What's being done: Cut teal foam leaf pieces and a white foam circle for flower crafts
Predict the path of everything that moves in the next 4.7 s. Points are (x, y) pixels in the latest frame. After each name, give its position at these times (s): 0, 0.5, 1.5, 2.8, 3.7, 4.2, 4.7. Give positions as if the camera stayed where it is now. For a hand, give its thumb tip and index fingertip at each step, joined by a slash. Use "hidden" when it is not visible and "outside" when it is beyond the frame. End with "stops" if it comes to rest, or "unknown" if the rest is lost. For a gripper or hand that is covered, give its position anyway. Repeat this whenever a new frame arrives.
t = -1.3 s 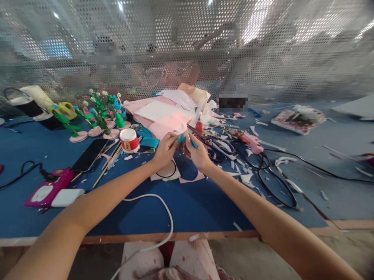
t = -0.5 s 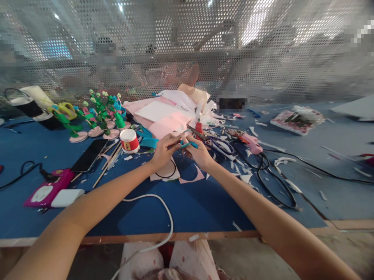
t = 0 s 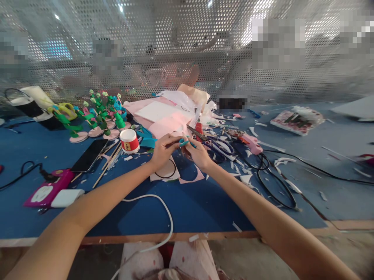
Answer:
left hand: (183, 142)/(185, 138) (181, 141)/(182, 136) (181, 142)/(181, 137) (182, 147)/(180, 147) (180, 145)/(176, 147) (181, 147)/(179, 142) (180, 146)/(177, 143)
right hand: (184, 139)/(182, 147) (182, 138)/(185, 150) (181, 138)/(181, 144) (179, 141)/(184, 149) (179, 142)/(181, 148) stops

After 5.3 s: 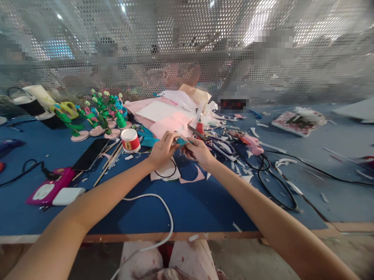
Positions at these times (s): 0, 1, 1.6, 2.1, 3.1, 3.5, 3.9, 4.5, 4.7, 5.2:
left hand: (181, 144)/(179, 139) (177, 138)/(173, 146) (177, 138)/(172, 146) (178, 139)/(173, 147) (178, 141)/(176, 147) (179, 143)/(178, 145) (183, 146)/(183, 146) (184, 145)/(182, 139) stops
right hand: (180, 141)/(184, 148) (179, 141)/(184, 151) (179, 141)/(182, 151) (181, 140)/(183, 151) (181, 142)/(183, 149) (180, 141)/(184, 149) (179, 143)/(184, 148) (177, 145)/(188, 150) (178, 144)/(190, 150) (179, 143)/(193, 148)

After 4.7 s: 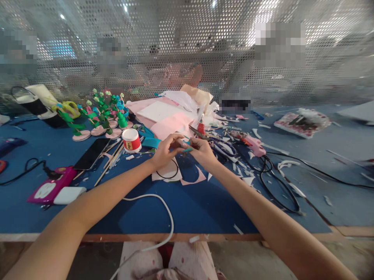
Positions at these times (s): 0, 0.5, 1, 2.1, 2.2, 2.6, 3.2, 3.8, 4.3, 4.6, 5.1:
small teal strip: (187, 146) (186, 145) (183, 142) (183, 143) (183, 143) (179, 140) (184, 143) (184, 142) (179, 140) (183, 143) (181, 146)
left hand: (187, 148)/(184, 139) (186, 146)/(182, 138) (185, 143)/(181, 136) (185, 144)/(186, 141) (186, 144)/(186, 142) (177, 135)/(181, 143) (187, 141)/(182, 148) (185, 140)/(179, 148) (180, 139)/(180, 147) (185, 151)/(179, 139) (182, 150)/(178, 144)
right hand: (179, 145)/(191, 151) (180, 143)/(194, 149) (197, 132)/(194, 147) (184, 138)/(184, 147) (184, 137)/(184, 147) (184, 138)/(186, 149) (181, 142)/(188, 151) (179, 147)/(186, 149) (183, 140)/(188, 150) (184, 139)/(190, 149) (183, 141)/(187, 152)

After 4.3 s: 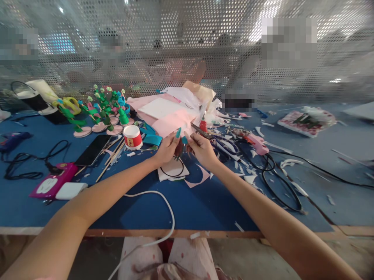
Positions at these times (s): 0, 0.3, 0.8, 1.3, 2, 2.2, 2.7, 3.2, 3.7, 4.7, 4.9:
left hand: (183, 136)/(182, 144) (187, 149)/(181, 136) (183, 147)/(180, 142) (185, 146)/(182, 143) (185, 140)/(180, 148) (186, 142)/(182, 149) (182, 139)/(182, 146) (186, 143)/(180, 151) (185, 136)/(182, 145) stops
right hand: (185, 137)/(190, 147) (187, 136)/(192, 146) (185, 138)/(189, 149) (185, 138)/(190, 148) (185, 140)/(189, 150) (186, 142)/(190, 149) (187, 139)/(191, 149) (189, 143)/(190, 150) (195, 131)/(192, 146) (185, 136)/(187, 146) (183, 139)/(189, 148)

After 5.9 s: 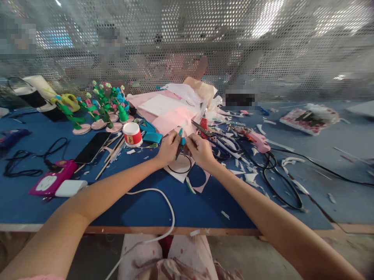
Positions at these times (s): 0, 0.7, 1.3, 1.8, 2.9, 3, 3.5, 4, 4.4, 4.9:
left hand: (183, 133)/(180, 141) (180, 134)/(179, 142) (187, 133)/(181, 142) stops

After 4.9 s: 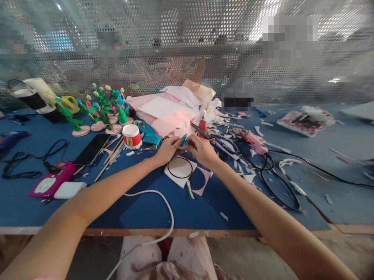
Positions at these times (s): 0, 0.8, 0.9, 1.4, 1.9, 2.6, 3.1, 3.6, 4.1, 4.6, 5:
left hand: (187, 137)/(179, 148) (183, 136)/(179, 146) (184, 138)/(180, 145) (183, 142)/(178, 141) (183, 143)/(181, 138) (182, 143)/(181, 138) (183, 144)/(181, 136) (184, 146)/(183, 137) (181, 143)/(177, 142) (183, 138)/(181, 145) (179, 136)/(181, 140)
right hand: (181, 143)/(186, 146) (185, 137)/(189, 146) (186, 138)/(189, 147) (186, 139)/(188, 147) (185, 139)/(189, 148) (184, 136)/(189, 147) (191, 131)/(190, 143) (185, 136)/(190, 145) (185, 136)/(189, 144) (184, 142)/(186, 148) (183, 141)/(188, 148)

